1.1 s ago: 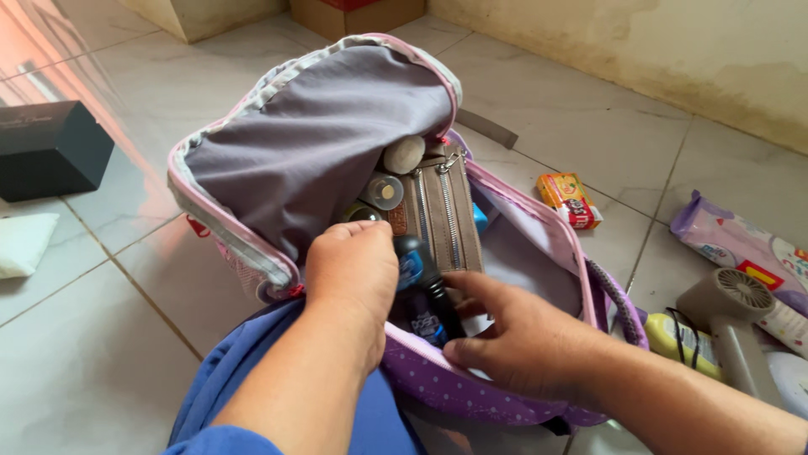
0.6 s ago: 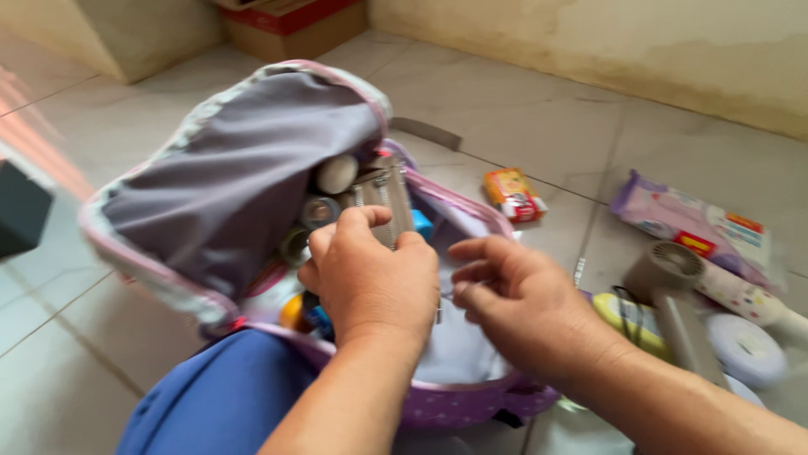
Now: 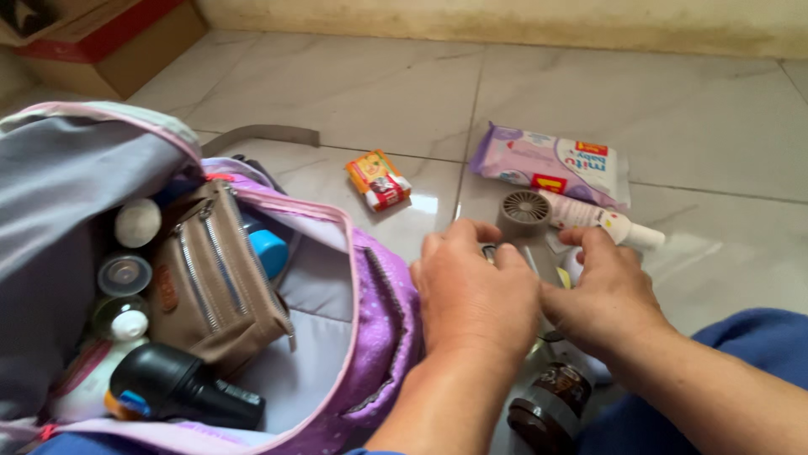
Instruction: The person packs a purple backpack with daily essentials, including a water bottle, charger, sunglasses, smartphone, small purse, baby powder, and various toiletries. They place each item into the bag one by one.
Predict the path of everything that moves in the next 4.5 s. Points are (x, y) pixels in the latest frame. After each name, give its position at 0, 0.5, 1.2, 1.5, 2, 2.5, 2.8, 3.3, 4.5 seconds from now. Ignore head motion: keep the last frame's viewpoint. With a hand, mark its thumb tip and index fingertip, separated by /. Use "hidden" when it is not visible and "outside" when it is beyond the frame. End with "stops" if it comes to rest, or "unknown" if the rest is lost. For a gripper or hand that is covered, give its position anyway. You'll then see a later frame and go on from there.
grey handheld fan: (533, 240) (551, 240) (471, 97) (334, 138) (283, 194) (313, 259) (324, 262) (327, 265) (320, 278)
left hand: (506, 251)/(489, 234) (590, 266)/(547, 258) (433, 144)/(471, 175) (243, 145)/(328, 172) (260, 207)/(287, 195) (315, 274)/(308, 260) (333, 288)/(306, 259) (328, 295)/(319, 274) (603, 233)/(580, 218)
right hand: (530, 286)/(572, 237) (549, 312)/(561, 270) (509, 138)/(481, 122) (365, 183)/(336, 175) (319, 224)/(284, 220) (327, 315)/(325, 277) (329, 325)/(345, 297) (346, 318)/(352, 234) (606, 261)/(632, 241)

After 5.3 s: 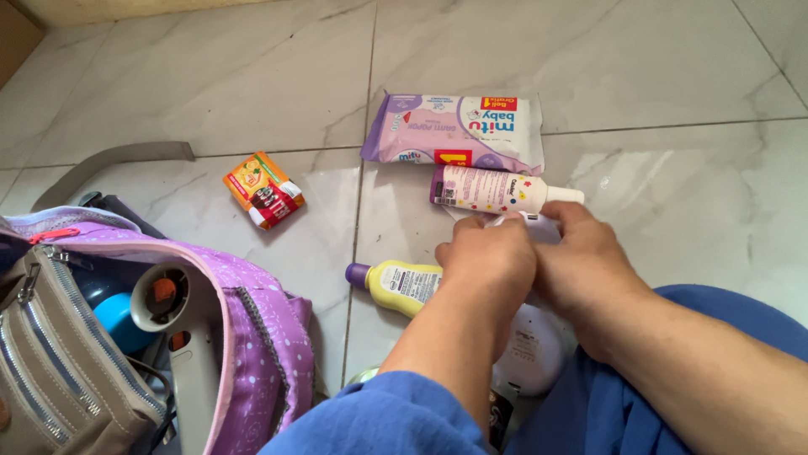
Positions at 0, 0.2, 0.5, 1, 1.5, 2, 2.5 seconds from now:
round lilac compact with pink sticker: (535, 229) (521, 238) (495, 233) (405, 232) (265, 246) (180, 355) (202, 375)
left hand: (510, 213)/(483, 224) (481, 218)/(485, 238) (480, 249)/(438, 224) (366, 256)/(349, 234) (188, 275)/(183, 253) (123, 408)/(104, 379) (136, 418)/(112, 387)
right hand: (496, 239)/(519, 214) (537, 204)/(538, 200) (533, 220)/(545, 187) (433, 229)/(428, 194) (267, 252)/(269, 214) (163, 399)/(176, 323) (211, 423)/(219, 369)

